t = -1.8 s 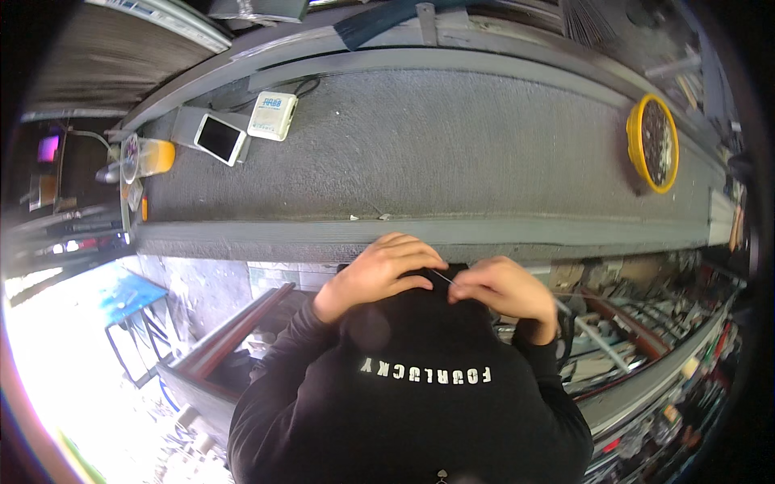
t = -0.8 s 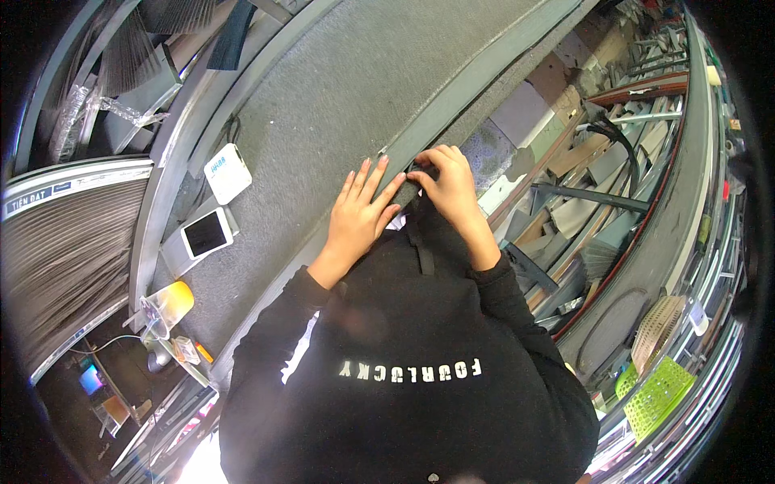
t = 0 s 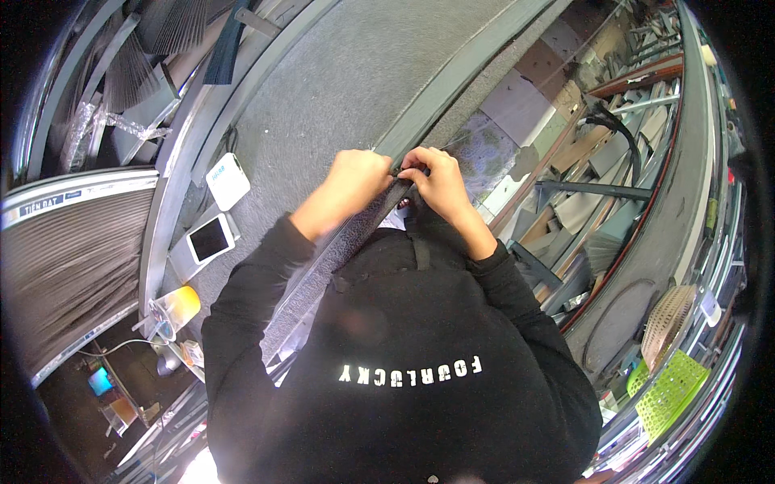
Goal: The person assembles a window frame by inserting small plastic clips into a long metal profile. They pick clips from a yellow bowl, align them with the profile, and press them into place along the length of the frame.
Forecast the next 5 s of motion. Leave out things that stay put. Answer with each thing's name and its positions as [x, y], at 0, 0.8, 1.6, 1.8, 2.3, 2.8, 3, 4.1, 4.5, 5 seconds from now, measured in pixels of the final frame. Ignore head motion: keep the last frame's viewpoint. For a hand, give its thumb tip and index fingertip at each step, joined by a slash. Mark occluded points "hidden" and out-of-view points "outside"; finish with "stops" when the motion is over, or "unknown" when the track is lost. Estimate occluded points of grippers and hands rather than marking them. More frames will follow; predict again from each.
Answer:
long grey pleated screen strip: [466, 68] [472, 80] [475, 78] [470, 81] [475, 77] [478, 79] [479, 81] [482, 73] [471, 68] [482, 70]
long thin thread: [466, 157] [467, 109] [491, 141] [530, 59] [521, 67] [512, 77] [498, 65] hidden hidden hidden
left hand: [386, 177]/[377, 175] [404, 188]/[386, 185] [362, 167]/[357, 167] [359, 164]/[355, 159] [376, 167]/[364, 161] [395, 178]/[382, 176] [405, 181]/[389, 178] [405, 193]/[395, 186] [368, 211]/[349, 171] [376, 217]/[358, 189]
right hand: [402, 172]/[407, 165] [405, 170]/[408, 177] [448, 180]/[456, 177] [401, 158]/[395, 156] [393, 149]/[395, 155] [404, 160]/[403, 165] [407, 163]/[406, 171] [400, 164]/[400, 162] [382, 162]/[373, 168] outside

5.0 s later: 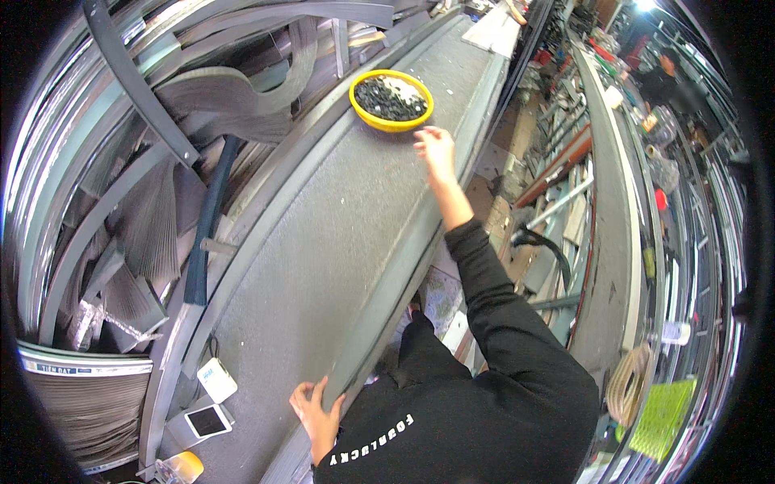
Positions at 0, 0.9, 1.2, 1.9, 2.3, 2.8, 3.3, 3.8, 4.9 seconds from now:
long grey pleated screen strip: [412, 242] [425, 199] [415, 202] [405, 220] [403, 217] [396, 226] [364, 218] stops
long thin thread: hidden hidden hidden [477, 90] [502, 99] hidden hidden hidden hidden
left hand: [343, 400]/[325, 382] [350, 366]/[335, 342] [400, 282]/[382, 266] [400, 240]/[378, 219] [393, 262]/[372, 251] [399, 238]/[378, 228] [324, 317]/[305, 319] outside outside
right hand: [419, 134]/[425, 130] [454, 71]/[467, 72] [451, 74]/[458, 75] [463, 63]/[462, 64] [518, 76]/[513, 76] [423, 97]/[421, 99] [399, 94]/[400, 94] [277, 249]/[272, 245] [282, 312]/[275, 307]

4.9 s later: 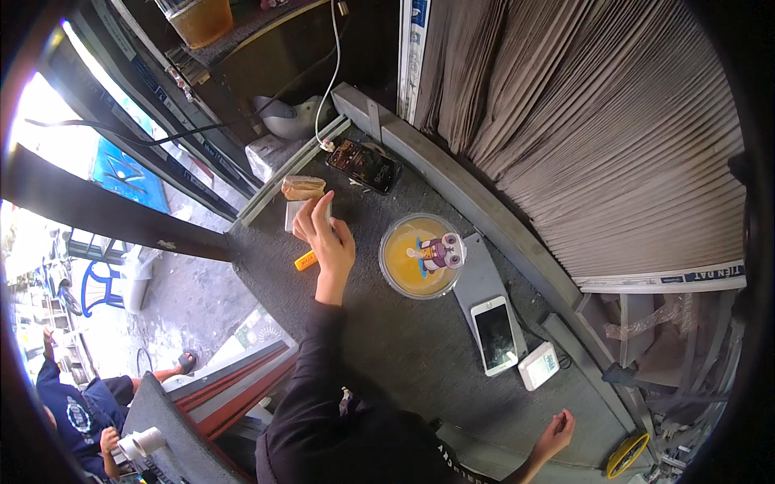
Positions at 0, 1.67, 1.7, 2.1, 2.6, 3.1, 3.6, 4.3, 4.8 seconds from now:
long metal needle: hidden hidden hidden hidden hidden hidden [633, 452] [638, 447] outside
left hand: [334, 222]/[326, 195] outside outside outside unknown
right hand: [560, 418]/[565, 411] [526, 483]/[523, 481] [520, 477]/[515, 476] [488, 479]/outside outside unknown

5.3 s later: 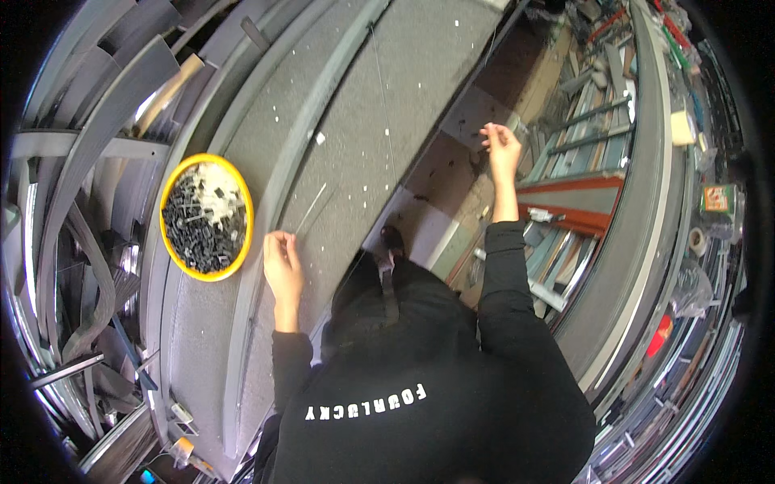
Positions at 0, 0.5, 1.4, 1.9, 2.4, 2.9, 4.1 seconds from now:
long thin thread: [448, 133] [416, 190] [315, 363] [257, 335] [389, 145] [425, 125] hidden
long metal needle: [310, 209] [275, 241] [269, 370] [300, 218] [363, 149] [365, 140] [229, 225]
small black plastic clip: hidden hidden hidden hidden hidden [223, 197] [158, 346]
left hand: [291, 241]/[288, 243] [267, 271]/[269, 270] [283, 385]/[309, 384] [219, 374]/[232, 379] [211, 216]/[202, 230] [224, 204]/[215, 210] [157, 361]/[167, 350]
right hand: [488, 127]/[485, 129] [442, 240]/[448, 256] [268, 394]/[273, 396] [303, 249]/[309, 269] [366, 170]/[363, 192] [366, 161]/[363, 184] [240, 273]/[273, 285]

